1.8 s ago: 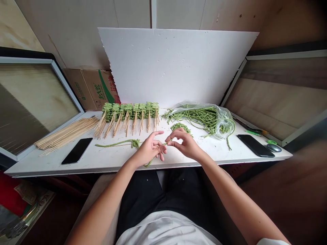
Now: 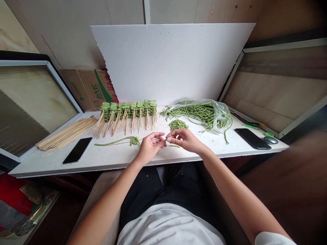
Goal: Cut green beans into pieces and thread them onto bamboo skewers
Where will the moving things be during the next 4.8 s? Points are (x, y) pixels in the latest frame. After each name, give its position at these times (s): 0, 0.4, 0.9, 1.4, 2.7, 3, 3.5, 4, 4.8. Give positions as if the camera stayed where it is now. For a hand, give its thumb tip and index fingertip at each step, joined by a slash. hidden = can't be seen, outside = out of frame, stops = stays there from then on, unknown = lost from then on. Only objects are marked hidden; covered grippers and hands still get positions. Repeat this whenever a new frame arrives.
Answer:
long green bean: (137, 141) (135, 139) (135, 139) (130, 138) (134, 138) (135, 139) (135, 139) (130, 139) (130, 138)
short green bean piece: hidden hidden hidden hidden hidden hidden hidden (184, 131) (175, 142)
left hand: (167, 140)/(164, 134) (168, 143)/(166, 140) (168, 144)/(168, 145) (163, 139)/(164, 140) (164, 144)/(165, 143) (165, 146)/(166, 143) (165, 148)/(167, 149) (164, 144)/(165, 145) (164, 142)/(165, 139)
right hand: (168, 136)/(167, 139) (170, 141)/(170, 139) (166, 143)/(168, 144) (178, 133)/(180, 132) (170, 139)/(170, 139) (166, 144)/(167, 143) (170, 145)/(166, 148) (176, 133)/(176, 134) (172, 133)/(169, 137)

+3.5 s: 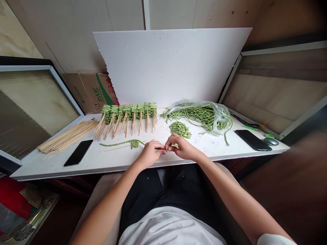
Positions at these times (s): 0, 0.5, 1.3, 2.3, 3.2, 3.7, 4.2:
short green bean piece: hidden (184, 133) (175, 144) hidden hidden hidden hidden
left hand: (166, 150)/(168, 151) (165, 146)/(165, 147) (165, 144)/(165, 141) (164, 145)/(165, 144) (162, 144)/(165, 149) (162, 141)/(163, 142) (161, 142)/(167, 135)
right hand: (171, 147)/(167, 150) (177, 135)/(177, 136) (173, 135)/(170, 139) (168, 145)/(168, 142) (170, 144)/(171, 144) (172, 139)/(174, 142) (172, 135)/(169, 138)

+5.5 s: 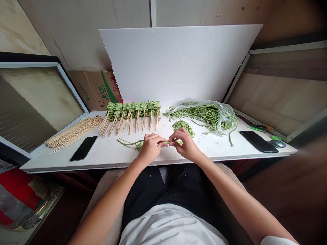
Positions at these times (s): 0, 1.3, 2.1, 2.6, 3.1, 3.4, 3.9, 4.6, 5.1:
long green bean: (145, 141) (139, 141) (142, 146) (144, 144) (146, 145) (139, 144) (141, 144) (152, 145) (151, 146)
left hand: (168, 142)/(167, 142) (163, 140)/(166, 137) (165, 145)/(167, 137) (164, 143)/(165, 142) (161, 146)/(167, 150) (158, 141)/(163, 145) (166, 144)/(168, 144) (164, 147)/(165, 145) (164, 146)/(167, 148)
right hand: (169, 141)/(168, 143) (180, 131)/(178, 137) (169, 142)/(167, 140) (167, 143)/(168, 141) (168, 143)/(167, 147) (176, 136)/(176, 137) (176, 136)/(178, 139) (169, 141)/(169, 142) (166, 144)/(166, 146)

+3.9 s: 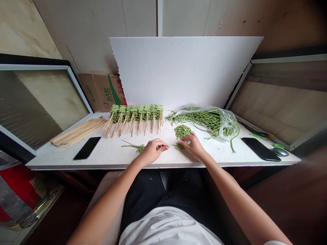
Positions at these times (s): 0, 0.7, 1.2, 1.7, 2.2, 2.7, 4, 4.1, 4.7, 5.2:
long green bean: (144, 146) (154, 148) (154, 148) (147, 144) (150, 146) (156, 145) (147, 145) (148, 145) (158, 147) (159, 147)
left hand: (169, 147)/(170, 147) (166, 151)/(167, 148) (166, 149)/(169, 151) (164, 143)/(166, 144) (165, 144)/(170, 139) (167, 146)/(167, 144) (165, 145)/(165, 145) (165, 145)/(165, 145) (167, 148)/(170, 141) (167, 148)/(168, 146)
right hand: (178, 140)/(180, 142) (172, 144)/(171, 145) (169, 148)/(168, 149) (174, 142)/(176, 143) (176, 138)/(176, 141) (172, 144)/(172, 143) (178, 141)/(179, 142) (179, 140)/(180, 142) (169, 147)/(168, 145) (169, 146)/(169, 147)

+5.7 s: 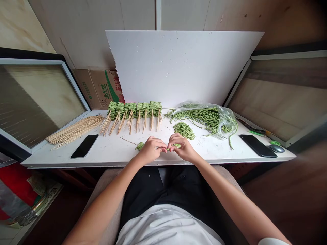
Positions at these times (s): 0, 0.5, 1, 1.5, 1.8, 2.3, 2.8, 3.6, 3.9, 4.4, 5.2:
long green bean: (157, 147) (157, 145) (153, 145) (151, 142) (151, 142) (152, 143) (153, 141) (151, 140) stops
left hand: (165, 148)/(167, 153) (167, 145)/(168, 145) (163, 143)/(165, 147) (164, 141)/(164, 143) (163, 141)/(163, 142) (164, 142)/(164, 142) (164, 142)/(164, 142) (162, 140)/(162, 140) stops
right hand: (167, 147)/(168, 149) (169, 142)/(168, 143) (167, 144)/(169, 146) (176, 138)/(178, 139) (181, 135)/(181, 137) (180, 137)/(180, 142) (173, 153)/(176, 147) (170, 185)/(167, 185) (171, 184)/(167, 183) (182, 150)/(182, 150) (180, 146)/(181, 146)

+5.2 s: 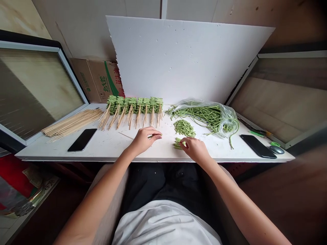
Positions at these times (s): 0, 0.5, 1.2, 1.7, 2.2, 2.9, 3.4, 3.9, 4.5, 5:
long green bean: (151, 136) (155, 139) (160, 140) (160, 142) (154, 137) (157, 137) (161, 141) (163, 136) (164, 139) (158, 141)
left hand: (163, 136)/(163, 136) (166, 140)/(166, 131) (164, 139)/(165, 140) (164, 139)/(166, 145) (164, 138)/(163, 139) (165, 139)/(164, 133) (163, 142)/(167, 134) (162, 139)/(163, 135) (165, 140)/(166, 139) (161, 138)/(163, 142)
right hand: (181, 143)/(181, 144) (162, 136)/(163, 138) (167, 138)/(166, 140) (169, 140)/(167, 144) (172, 133)/(171, 136) (175, 136)/(177, 140) (167, 140)/(168, 140) (168, 136)/(171, 138) (168, 138)/(167, 139) (171, 139)/(168, 142)

